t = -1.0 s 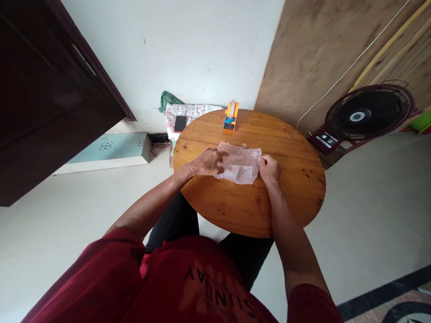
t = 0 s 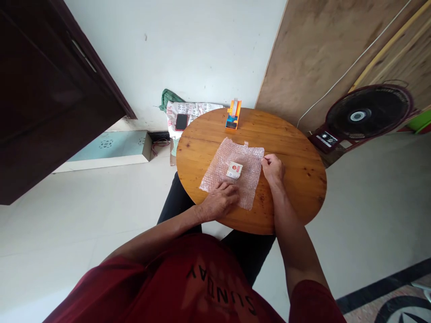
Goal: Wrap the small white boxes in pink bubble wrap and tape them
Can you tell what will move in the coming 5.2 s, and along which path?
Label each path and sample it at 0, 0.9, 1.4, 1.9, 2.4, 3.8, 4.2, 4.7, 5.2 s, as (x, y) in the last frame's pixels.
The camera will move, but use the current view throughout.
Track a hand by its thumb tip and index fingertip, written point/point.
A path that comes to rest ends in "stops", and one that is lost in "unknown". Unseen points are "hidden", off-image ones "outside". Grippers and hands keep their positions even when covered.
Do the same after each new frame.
small white box: (234, 170) (236, 169) (287, 175) stops
left hand: (234, 203)/(238, 200) (236, 203)/(245, 195) (236, 204)/(244, 196) (239, 201)/(244, 198) (237, 181)/(246, 178) (240, 171)/(240, 158) (241, 175)/(240, 158) (240, 173)/(239, 157) (241, 167)/(239, 154)
right hand: (263, 159)/(262, 159) (238, 173)/(239, 165) (287, 179)/(297, 169) (214, 175)/(211, 169) (244, 169)/(242, 160) (243, 166)/(242, 158) (252, 165)/(254, 157) (245, 158)/(248, 151) (246, 159)/(250, 151)

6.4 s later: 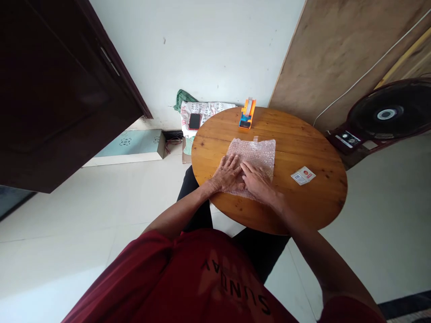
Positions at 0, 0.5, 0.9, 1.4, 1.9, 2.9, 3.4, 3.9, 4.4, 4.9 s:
small white box: (303, 176) (303, 176) (303, 176) (303, 176) (303, 176) (285, 163) (254, 163) (254, 168) (250, 174) (249, 174)
right hand: (246, 176)/(242, 164) (264, 191)/(264, 182) (236, 169)/(242, 159) (270, 164)/(267, 172) (264, 183)/(263, 166) (280, 170)/(283, 149) (251, 164)/(251, 155) (253, 174)/(252, 160) (250, 180)/(249, 168) (249, 181)/(249, 170)

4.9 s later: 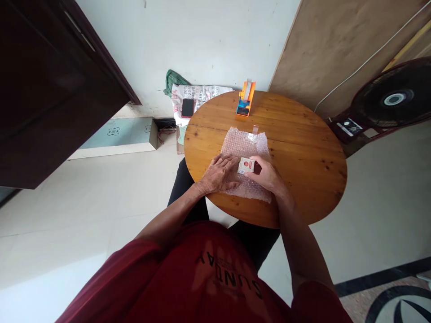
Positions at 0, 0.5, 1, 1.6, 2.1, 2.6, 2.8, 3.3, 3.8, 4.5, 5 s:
pink bubble wrap sheet: (245, 163) (244, 164) (243, 159) (249, 156) (249, 156) (249, 155) (250, 155) (245, 154) (246, 152) (252, 153) (251, 154)
left hand: (238, 185)/(238, 159) (237, 183)/(239, 159) (228, 188)/(234, 178) (242, 160)/(239, 161) (248, 160)/(239, 161) (248, 159)/(239, 162) (247, 161)/(240, 162) (242, 170)/(238, 172) (242, 163)/(238, 165) (249, 153)/(241, 155) (247, 155)/(241, 157)
right hand: (246, 173)/(246, 161) (252, 192)/(254, 170) (261, 184)/(256, 186) (264, 164)/(267, 172) (263, 163)/(266, 171) (269, 156)/(262, 165) unknown

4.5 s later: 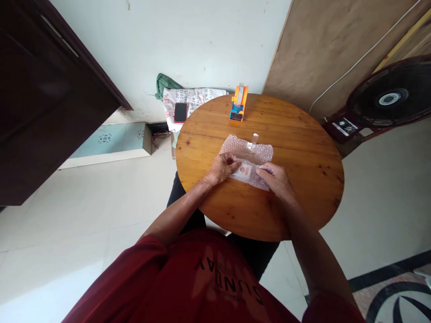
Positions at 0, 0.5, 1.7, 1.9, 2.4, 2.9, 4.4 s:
left hand: (243, 163)/(236, 165) (242, 165)/(235, 167) (221, 168)/(215, 166) (221, 169)/(217, 172) (238, 168)/(236, 168) (243, 172)/(244, 175) (243, 178)/(250, 176)
right hand: (257, 170)/(259, 175) (259, 171)/(257, 165) (245, 177)/(239, 173) (244, 177)/(238, 172) (243, 177)/(239, 170) (245, 176)/(246, 158) (262, 180)/(263, 188)

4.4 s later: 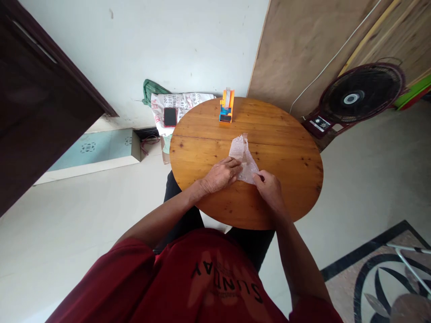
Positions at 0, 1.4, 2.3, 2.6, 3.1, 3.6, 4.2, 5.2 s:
left hand: (236, 174)/(242, 172) (230, 167)/(238, 160) (239, 166)/(238, 161) (240, 168)/(244, 154) (242, 166)/(245, 150) (242, 166)/(241, 165) (242, 165)/(241, 166) (240, 166)/(240, 169)
right hand: (254, 174)/(255, 181) (240, 179)/(234, 174) (247, 146)/(250, 152) (246, 144)/(246, 150) (244, 144)/(242, 151) (240, 154)/(239, 152) (241, 147)/(244, 151) (241, 147)/(245, 150)

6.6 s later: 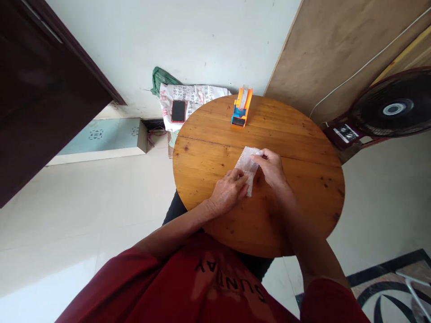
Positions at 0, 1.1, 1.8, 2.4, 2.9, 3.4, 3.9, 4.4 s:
pink bubble wrap sheet: (248, 170) (246, 186) (240, 191) (243, 188) (247, 180) (250, 176) (247, 178) (246, 184)
left hand: (247, 185)/(247, 182) (244, 184)/(244, 177) (232, 195)/(244, 185) (239, 192)/(242, 182) (250, 178)/(247, 176) (252, 180)/(252, 170) (253, 182)/(253, 164) (252, 189)/(256, 173)
right hand: (252, 156)/(257, 159) (246, 188)/(246, 188) (244, 200)/(242, 195) (248, 194)/(247, 185) (246, 189)/(248, 169) (252, 177)/(252, 166) (250, 178)/(250, 169) (256, 175)/(255, 171)

